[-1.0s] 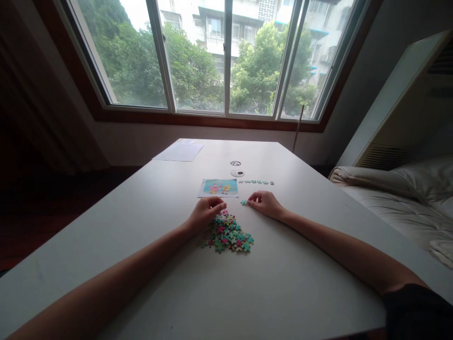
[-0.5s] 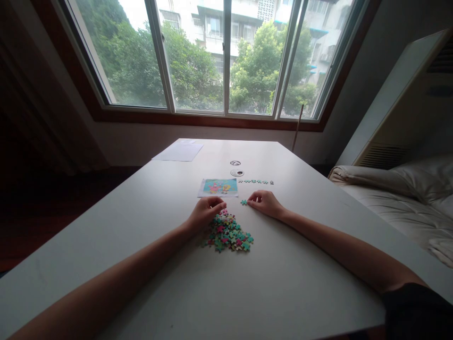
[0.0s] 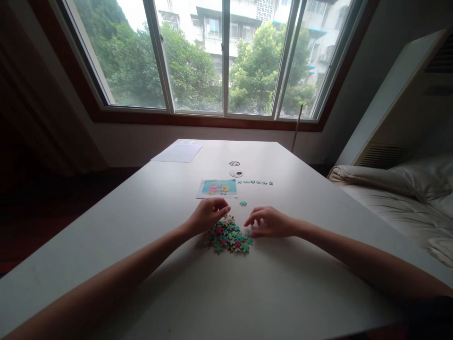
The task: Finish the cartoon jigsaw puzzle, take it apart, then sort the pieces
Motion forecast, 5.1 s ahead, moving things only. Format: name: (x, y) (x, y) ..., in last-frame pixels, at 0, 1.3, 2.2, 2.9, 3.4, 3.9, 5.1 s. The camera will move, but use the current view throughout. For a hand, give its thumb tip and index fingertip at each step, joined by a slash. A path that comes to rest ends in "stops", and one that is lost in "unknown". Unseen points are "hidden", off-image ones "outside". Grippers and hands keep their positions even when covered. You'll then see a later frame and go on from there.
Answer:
green puzzle piece: hidden (243, 229) (260, 196) (255, 204) stops
green edge puzzle piece: hidden hidden hidden hidden hidden (248, 240) (243, 218)
left hand: (230, 209)/(227, 215) (241, 229)/(239, 234) (225, 216)/(224, 220) (227, 215)/(226, 219) (226, 217)/(226, 220) (245, 241)/(245, 239) (238, 218)/(240, 222)
right hand: (253, 238)/(246, 229) (254, 236)/(253, 233) (270, 200)/(268, 200) (261, 205)/(261, 205) (248, 262)/(252, 244) (253, 244)/(253, 238) (250, 221)/(250, 221)

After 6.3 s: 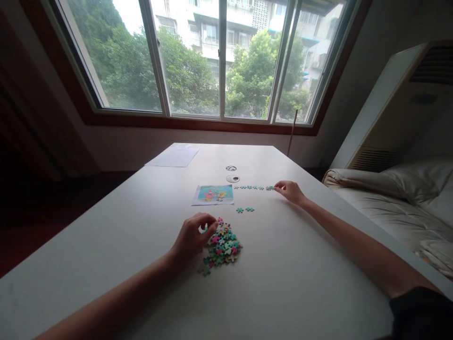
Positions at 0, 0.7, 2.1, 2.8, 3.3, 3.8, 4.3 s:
left hand: (216, 224)/(216, 229) (219, 217)/(218, 223) (221, 218)/(220, 223) (224, 223)/(223, 228) (224, 223)/(223, 229) (225, 226)/(224, 231) (240, 254)/(240, 247)
right hand: (274, 189)/(274, 190) (267, 186)/(266, 186) (265, 188)/(261, 188) (276, 186)/(274, 186) (276, 185)/(273, 185) (247, 253)/(241, 245) (248, 251)/(246, 243)

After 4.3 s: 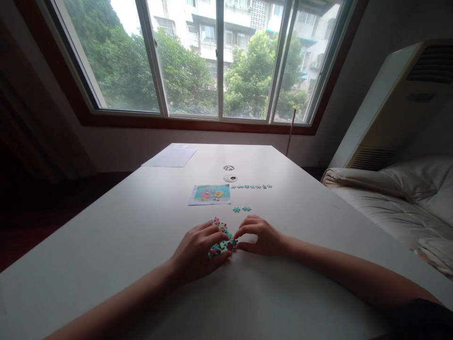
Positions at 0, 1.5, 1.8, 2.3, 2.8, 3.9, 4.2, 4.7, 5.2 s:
pink and teal puzzle piece: (231, 246) (251, 196) (249, 197) (254, 208) stops
teal puzzle piece: hidden hidden hidden hidden hidden (231, 241) (233, 241) (254, 207) (260, 203)
left hand: (228, 252)/(229, 245) (215, 225)/(213, 231) (213, 225)/(212, 231) (210, 227)/(209, 232) (210, 228)/(209, 233) (226, 245)/(232, 239) (228, 244)/(233, 239) (220, 244)/(224, 241) (225, 256)/(238, 253)
right hand: (237, 249)/(235, 241) (259, 198)/(258, 199) (257, 198)/(256, 199) (259, 207)/(259, 208) (259, 209)/(259, 210) (240, 244)/(239, 241) (240, 243)/(239, 242) (264, 210)/(261, 209) (268, 207)/(266, 206)

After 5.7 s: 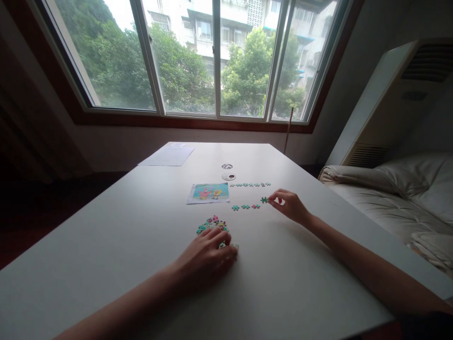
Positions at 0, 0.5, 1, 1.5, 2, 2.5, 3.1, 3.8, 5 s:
green edge puzzle piece: hidden hidden hidden (234, 230) (237, 232) (262, 200) (274, 184) stops
left hand: (231, 257)/(238, 254) (232, 258)/(237, 252) (230, 253)/(232, 255) (230, 229)/(228, 236) (233, 231)/(233, 239) (220, 232)/(220, 238) (217, 228)/(214, 237) (216, 226)/(213, 235) (232, 249)/(233, 249)
right hand: (270, 202)/(269, 203) (271, 205)/(271, 205) (269, 205)/(266, 204) (248, 230)/(246, 227) (244, 240)/(241, 232) (268, 205)/(265, 199) (277, 186)/(275, 185) (275, 183)/(274, 181) (241, 246)/(237, 234)

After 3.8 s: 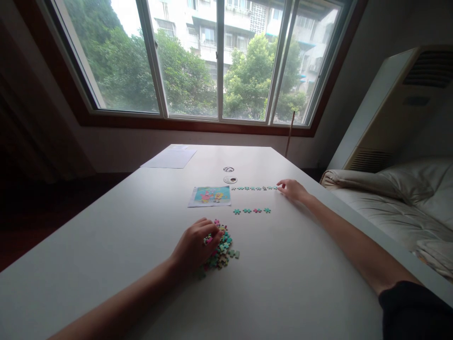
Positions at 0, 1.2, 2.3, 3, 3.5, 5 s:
multicolored puzzle piece: (235, 254) (239, 247) (241, 246) (262, 206) (252, 203) (231, 193)
left hand: (221, 232)/(217, 241) (237, 256)/(238, 256) (235, 244)/(233, 250) (228, 238)/(224, 246) (226, 237)/(222, 245) (217, 234)/(216, 241)
right hand: (278, 188)/(277, 186) (245, 254)/(242, 240) (245, 252)/(242, 242) (267, 212)/(264, 203) (254, 207)/(253, 200) (233, 196)/(233, 192)

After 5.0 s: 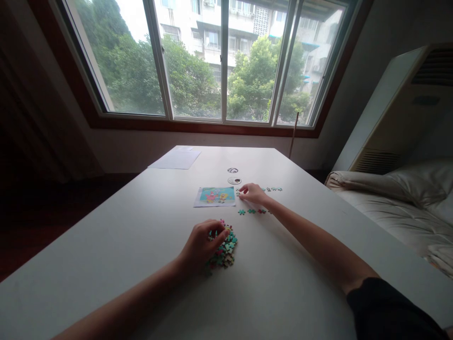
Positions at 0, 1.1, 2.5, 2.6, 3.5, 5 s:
teal green puzzle piece: hidden (236, 244) (236, 243) (236, 243) (239, 234) (250, 203)
left hand: (227, 231)/(225, 238) (227, 245)/(234, 245) (232, 244)/(233, 248) (232, 243)/(232, 248) (235, 236)/(232, 242) (225, 232)/(223, 239)
right hand: (240, 196)/(240, 193) (243, 253)/(238, 243) (243, 245)/(241, 244) (242, 245)/(241, 244) (244, 237)/(244, 236) (257, 205)/(256, 205)

